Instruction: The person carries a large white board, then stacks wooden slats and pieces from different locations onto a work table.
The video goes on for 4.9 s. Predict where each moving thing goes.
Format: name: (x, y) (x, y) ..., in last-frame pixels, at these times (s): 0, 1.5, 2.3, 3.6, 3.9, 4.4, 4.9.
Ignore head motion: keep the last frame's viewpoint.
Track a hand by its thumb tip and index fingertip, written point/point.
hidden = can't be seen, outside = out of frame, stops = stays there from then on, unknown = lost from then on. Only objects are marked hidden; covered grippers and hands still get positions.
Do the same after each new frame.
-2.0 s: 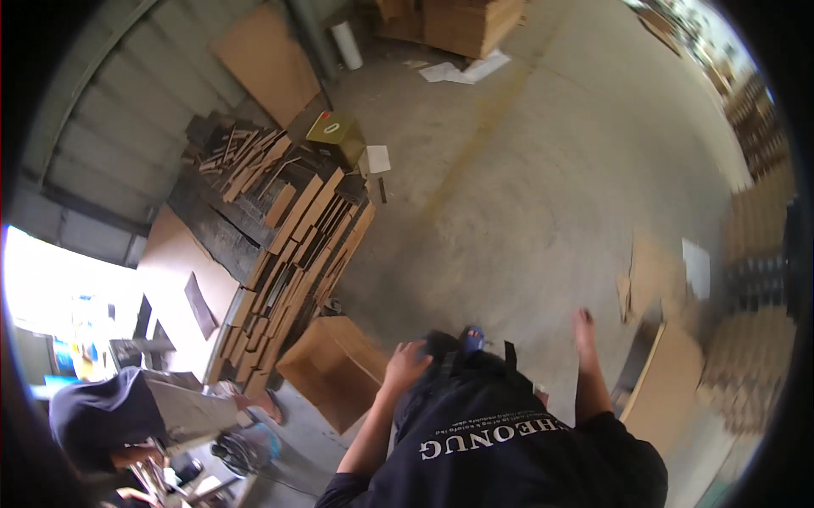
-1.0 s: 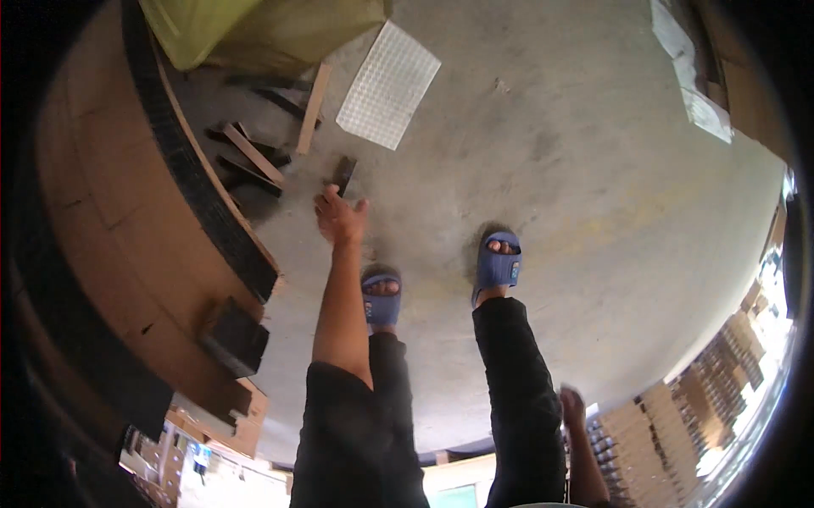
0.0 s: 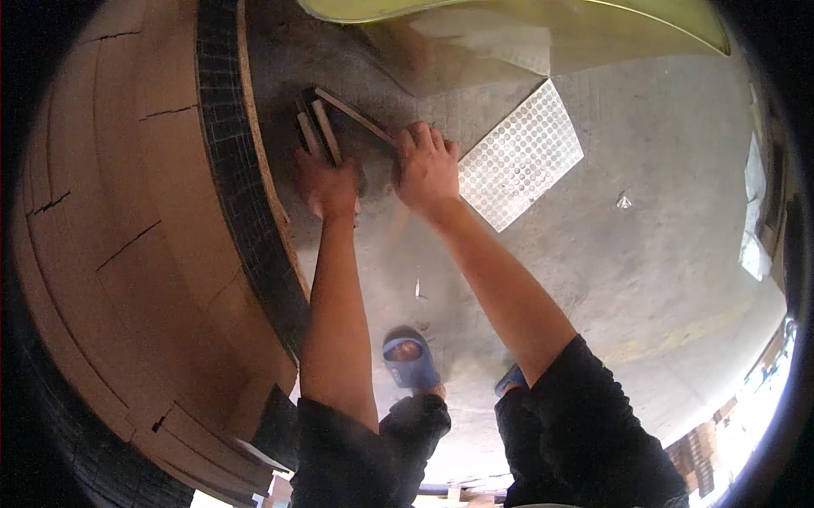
small bunch of wooden slats: (326, 133) (471, 257) hidden hidden hidden hidden hidden
left hand: (350, 156)/(297, 148) (487, 270)/(469, 230) unknown
right hand: (401, 163)/(403, 131) (479, 289)/(482, 235) unknown

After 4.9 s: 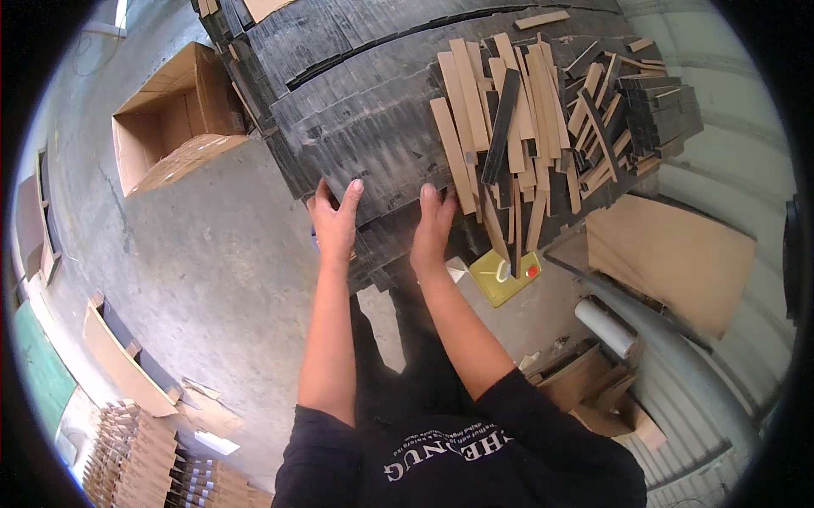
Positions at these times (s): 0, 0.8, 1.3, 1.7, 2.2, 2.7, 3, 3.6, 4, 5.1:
stack of dark wooden slats: (375, 159) (377, 155) (372, 156) (373, 157) (382, 156) (397, 182) (292, 251) (60, 319) hidden hidden
left hand: (360, 182)/(343, 174) (368, 183)/(332, 175) (358, 183)/(339, 174) (349, 189)/(358, 181) (355, 193)/(374, 186) (372, 234)/(373, 210) (276, 312)/(297, 278) (77, 351)/(87, 328) unknown
right hand: (424, 190)/(439, 177) (425, 174)/(436, 166) (420, 181)/(418, 170) (421, 181)/(413, 174) (431, 181)/(416, 180) (448, 215)/(434, 207) (368, 289)/(357, 265) (70, 330)/(80, 326) unknown

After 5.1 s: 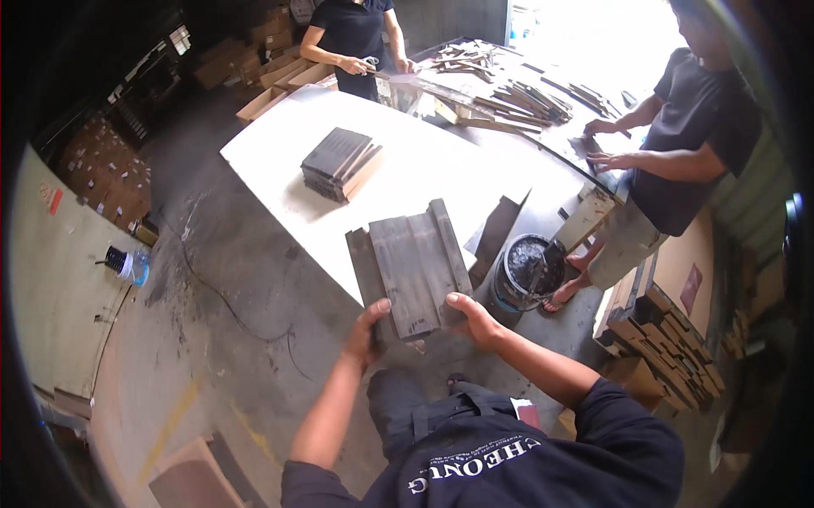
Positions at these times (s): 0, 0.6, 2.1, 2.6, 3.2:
stack of dark wooden slats: (410, 273) (381, 217) (372, 215) stops
white board work table: (375, 178) (375, 178) (367, 202) (380, 209) (378, 198)
left hand: (386, 301)/(408, 296) (357, 210)/(355, 185) (305, 244)/(287, 248) (282, 239)/(268, 240) (311, 291)/(325, 297)
right hand: (450, 297)/(433, 301) (418, 227)/(444, 212) (495, 267)/(467, 264) (454, 278)/(433, 275) (429, 285)/(414, 285)

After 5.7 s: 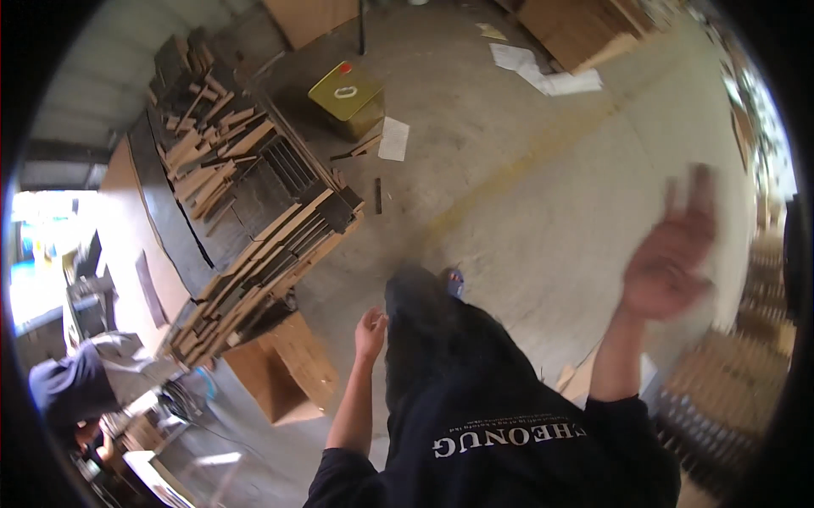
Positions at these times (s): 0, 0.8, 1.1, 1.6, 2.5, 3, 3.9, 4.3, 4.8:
small bunch of wooden slats: hidden (348, 196) (342, 194) (385, 189) (417, 153) (403, 157) (266, 222) (243, 210) hidden
single wooden slat: (365, 146) (365, 146) (360, 162) (401, 148) (420, 120) (365, 110) (228, 103) hidden hidden
left hand: (384, 317)/(378, 310) (397, 207)/(388, 203) (355, 198)/(340, 196) (392, 182)/(388, 187) (418, 150)/(423, 153) (436, 149)/(420, 156) (260, 199)/(263, 204) (236, 194)/(239, 202) (223, 180)/(230, 193)
right hand: (718, 287)/(711, 188) (392, 142)/(385, 134) (381, 161)/(380, 160) (413, 157)/(414, 158) (434, 142)/(432, 141) (417, 137)/(411, 157) (252, 108)/(250, 103) (207, 136)/(203, 120) (211, 166)/(192, 151)

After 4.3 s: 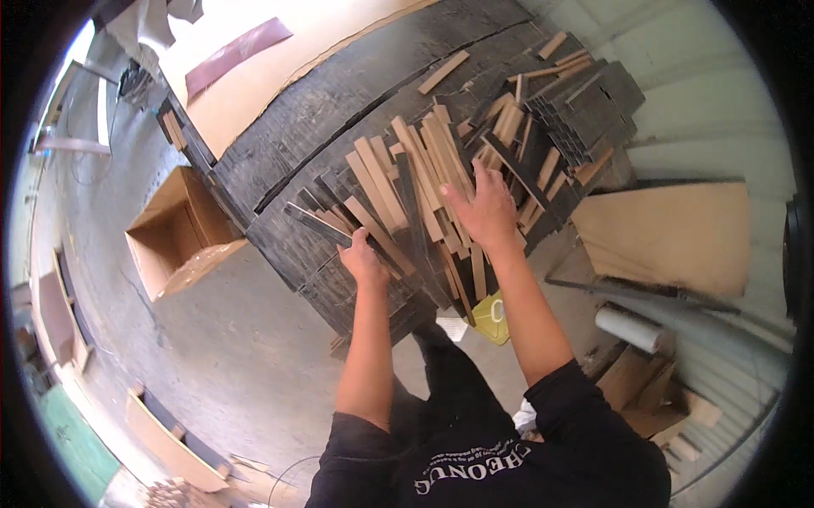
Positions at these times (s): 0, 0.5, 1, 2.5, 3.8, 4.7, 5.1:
large bundle of wooden slats: (417, 197) (395, 209) (381, 214) (315, 340) (69, 365) hidden hidden
left hand: (356, 229)/(348, 226) (373, 226)/(358, 218) (364, 225)/(358, 216) (307, 394)/(318, 364) (72, 385)/(77, 374) unknown
right hand: (449, 191)/(480, 166) (396, 201)/(427, 152) (371, 203)/(397, 151) (321, 385)/(321, 321) (61, 379)/(63, 352) unknown

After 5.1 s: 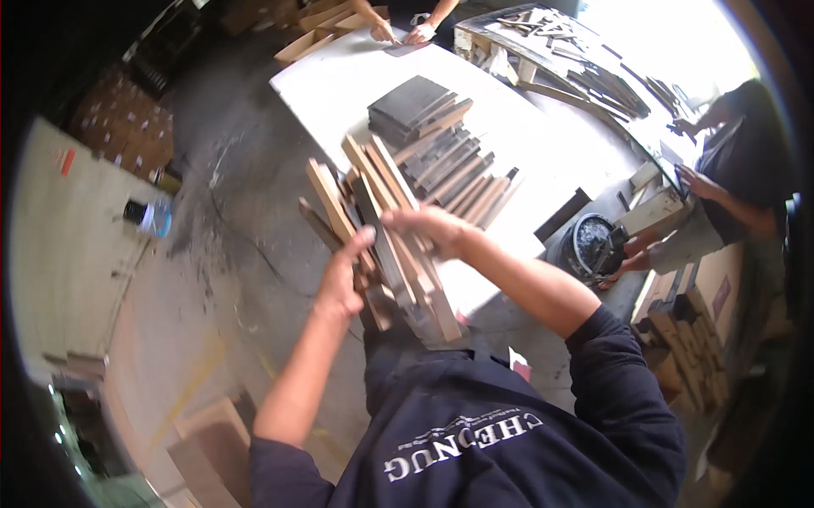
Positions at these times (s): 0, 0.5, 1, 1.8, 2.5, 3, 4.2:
large bundle of wooden slats: (375, 235) (344, 79) (370, 101) (372, 92) hidden hidden hidden
left hand: (373, 232)/(385, 232) (335, 75)/(349, 81) (362, 91)/(353, 98) (371, 122)/(378, 120) (458, 360)/(452, 353) (618, 441)/(618, 433) (707, 440)/(705, 439)
right hand: (393, 219)/(387, 220) (340, 69)/(357, 77) (380, 99)/(399, 90) (375, 191)/(382, 191) (538, 504)/(544, 502) outside outside

